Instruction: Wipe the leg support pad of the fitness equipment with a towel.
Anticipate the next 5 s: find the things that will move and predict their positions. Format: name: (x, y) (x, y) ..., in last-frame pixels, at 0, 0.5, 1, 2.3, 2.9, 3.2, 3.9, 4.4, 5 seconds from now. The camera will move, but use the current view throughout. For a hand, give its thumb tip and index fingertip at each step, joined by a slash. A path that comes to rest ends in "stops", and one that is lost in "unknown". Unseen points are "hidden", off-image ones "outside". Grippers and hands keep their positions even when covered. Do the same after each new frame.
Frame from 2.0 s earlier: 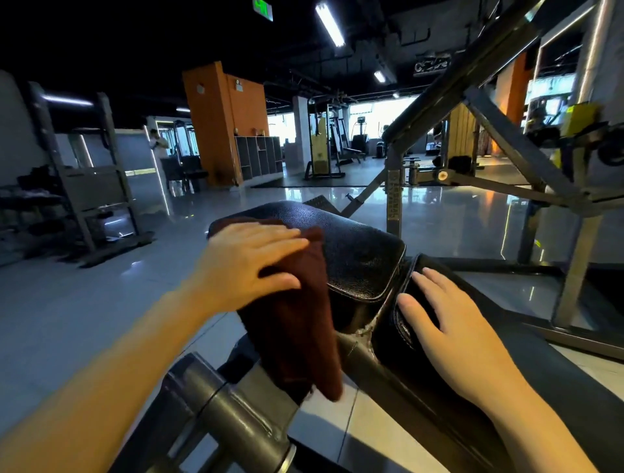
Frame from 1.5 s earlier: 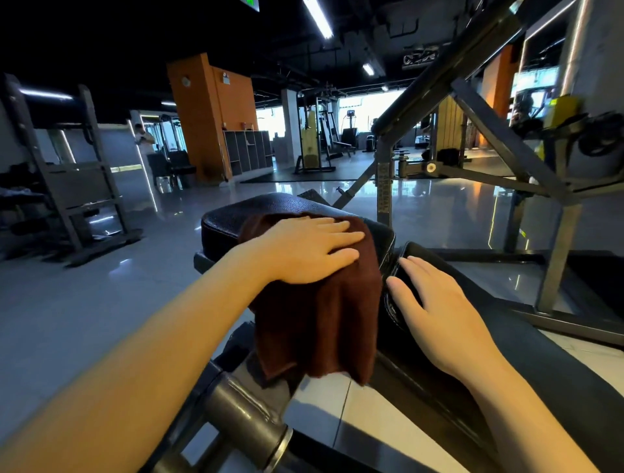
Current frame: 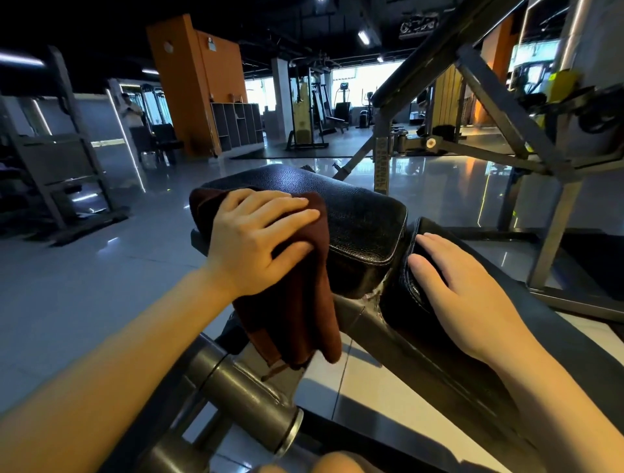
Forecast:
dark reddish-brown towel: (281, 278) (263, 268) (331, 288) (277, 240) (275, 243) (265, 271) (348, 244) (316, 200) (326, 242)
left hand: (314, 232)/(313, 208) (283, 215)/(281, 194) (389, 236)/(395, 211) (231, 201)/(232, 177) (224, 217)/(223, 198) (210, 255)/(221, 241) (252, 227)/(243, 203) (229, 251)/(184, 192) (197, 298)/(180, 252)
right hand: (412, 253)/(407, 228) (420, 258)/(408, 227) (415, 253)/(411, 228) (251, 188)/(254, 173) (298, 213)/(290, 206) (330, 250)/(316, 245) (320, 190)/(336, 174) (280, 162)/(306, 170) (272, 200)/(291, 182)

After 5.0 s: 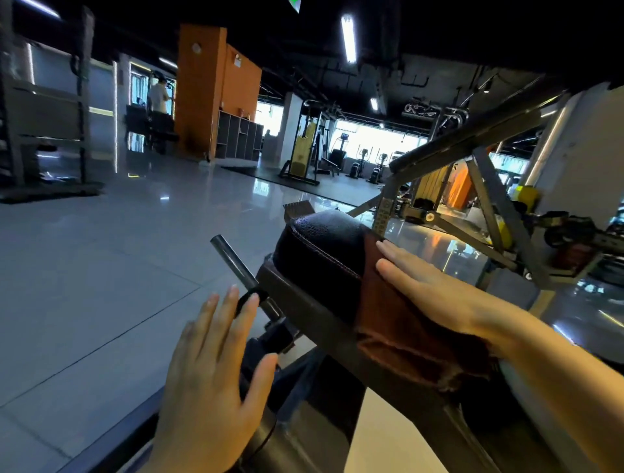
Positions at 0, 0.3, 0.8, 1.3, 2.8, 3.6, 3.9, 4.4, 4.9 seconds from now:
dark reddish-brown towel: (409, 317) (327, 234) (404, 325) (312, 264) (438, 360) (365, 280) (423, 337) (439, 303) (396, 329)
left hand: (271, 348)/(254, 287) (268, 356)/(252, 291) (286, 333)/(265, 279) (280, 338)/(261, 282) (300, 357)/(283, 293) (295, 352)/(287, 301) (333, 349)/(325, 292) (344, 357)/(329, 296) (319, 349)/(307, 291)
right hand: (375, 262)/(369, 239) (306, 198)/(315, 206) (376, 287)/(367, 251) (284, 217)/(284, 204) (404, 322)/(391, 266) (348, 237)/(344, 217) (417, 291)/(384, 250) (431, 272)/(414, 257) (359, 340)/(371, 247)

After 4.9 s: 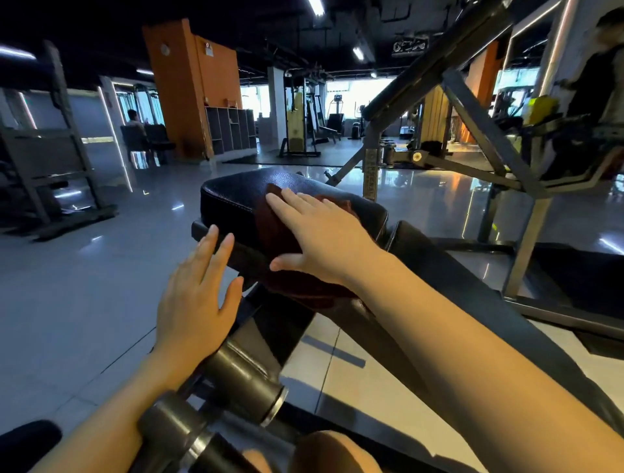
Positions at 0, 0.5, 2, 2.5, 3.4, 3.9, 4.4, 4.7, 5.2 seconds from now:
dark reddish-brown towel: (302, 249) (350, 275) (231, 237) (222, 237) (279, 261) (226, 230) (292, 260) (260, 239) (228, 226)
left hand: (241, 278)/(229, 236) (241, 278)/(231, 237) (197, 290)/(169, 241) (195, 289)/(184, 249) (196, 297)/(190, 246) (211, 298)/(205, 248) (229, 294)/(212, 249) (226, 290)/(213, 247) (220, 289)/(205, 244)
right hand: (269, 262)/(267, 186) (319, 282)/(320, 209) (229, 250)/(213, 209) (230, 250)/(206, 213) (262, 245)/(286, 202) (200, 213)/(222, 177) (262, 236)/(257, 198) (238, 228)/(225, 194) (197, 198)/(185, 175)

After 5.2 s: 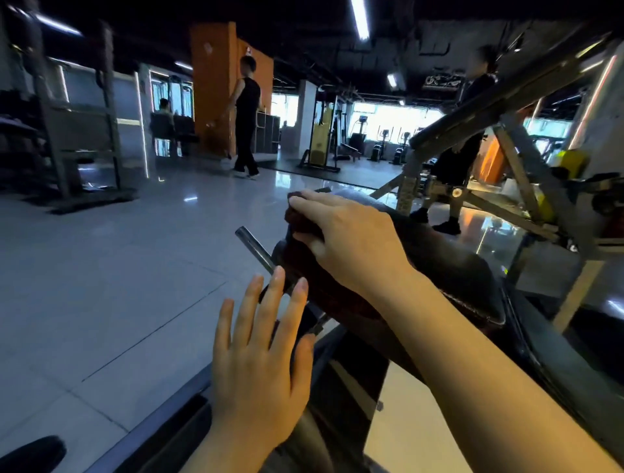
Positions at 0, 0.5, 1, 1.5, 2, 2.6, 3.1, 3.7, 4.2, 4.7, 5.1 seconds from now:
dark reddish-brown towel: (327, 258) (365, 285) (384, 293) (328, 236) (371, 273) (395, 268) (519, 382) (549, 387) (517, 369) (490, 355) (476, 343)
left hand: (307, 332)/(297, 275) (311, 329)/(297, 274) (305, 330)/(293, 278) (311, 330)/(298, 273) (318, 337)/(304, 280) (324, 340)/(311, 278) outside/(357, 419) outside/(343, 409) outside/(332, 413) outside/(347, 405) outside/(342, 410)
right hand: (298, 221)/(287, 190) (346, 262)/(334, 221) (345, 269)/(358, 207) (301, 179)/(319, 190) (334, 224)/(337, 206) (356, 242)/(351, 198) (477, 362)/(475, 271) (506, 366)/(479, 284) (465, 343)/(438, 272) (429, 328)/(418, 252) (450, 311)/(439, 260)

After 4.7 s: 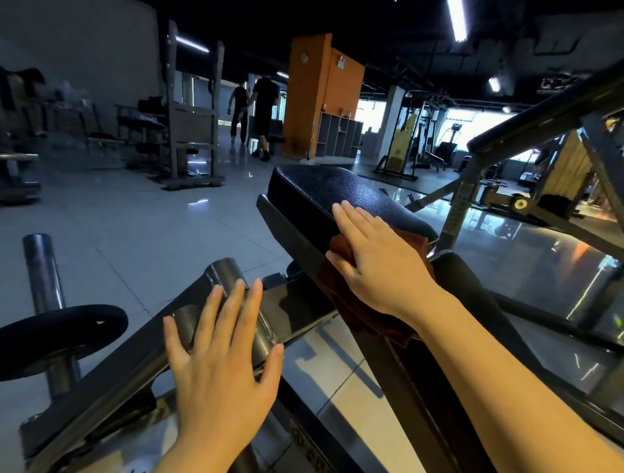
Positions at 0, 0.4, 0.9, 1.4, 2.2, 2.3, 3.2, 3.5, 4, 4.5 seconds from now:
dark reddish-brown towel: (375, 283) (375, 278) (375, 233) (483, 429) (419, 329) (423, 349) (434, 358) (466, 428) (410, 331) (445, 331)
left hand: (278, 347)/(253, 281) (278, 350)/(252, 285) (276, 347)/(250, 280) (283, 357)/(262, 295) (279, 353)/(261, 313) (276, 354)/(261, 315) (276, 359)/(269, 322) (286, 364)/(276, 324) (275, 356)/(271, 320) (275, 370)/(260, 336)
right hand: (327, 251)/(334, 199) (342, 241)/(366, 216) (369, 200)/(388, 203) (458, 400)/(465, 337) (373, 297)/(402, 264) (374, 343)/(408, 282) (385, 350)/(438, 293) (414, 394)/(476, 354) (364, 311)/(411, 260) (426, 276)/(429, 277)

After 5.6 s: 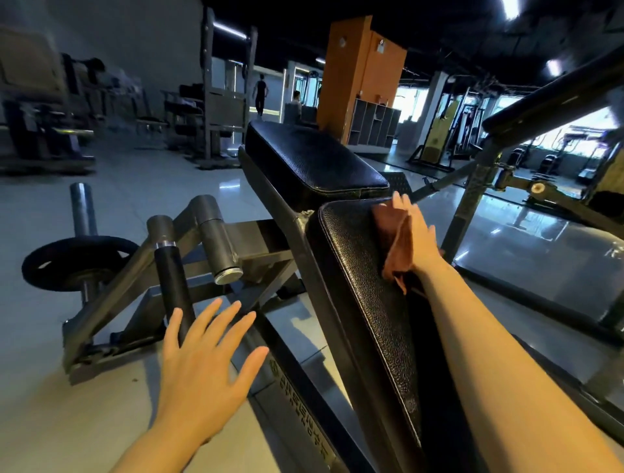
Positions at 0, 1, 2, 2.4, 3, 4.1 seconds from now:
dark reddish-brown towel: (396, 241) (392, 232) (387, 288) (423, 372) (362, 255) (362, 301)
left hand: (263, 340)/(251, 323) (251, 336)/(241, 319) (248, 345)/(233, 311) (244, 369)/(222, 324) (234, 370)/(219, 323) (248, 369)/(241, 330)
right hand: (373, 238)/(394, 196) (380, 201)/(395, 193) (364, 257)/(374, 227) (393, 345)/(409, 297) (335, 234)/(346, 201) (326, 309)/(347, 245)

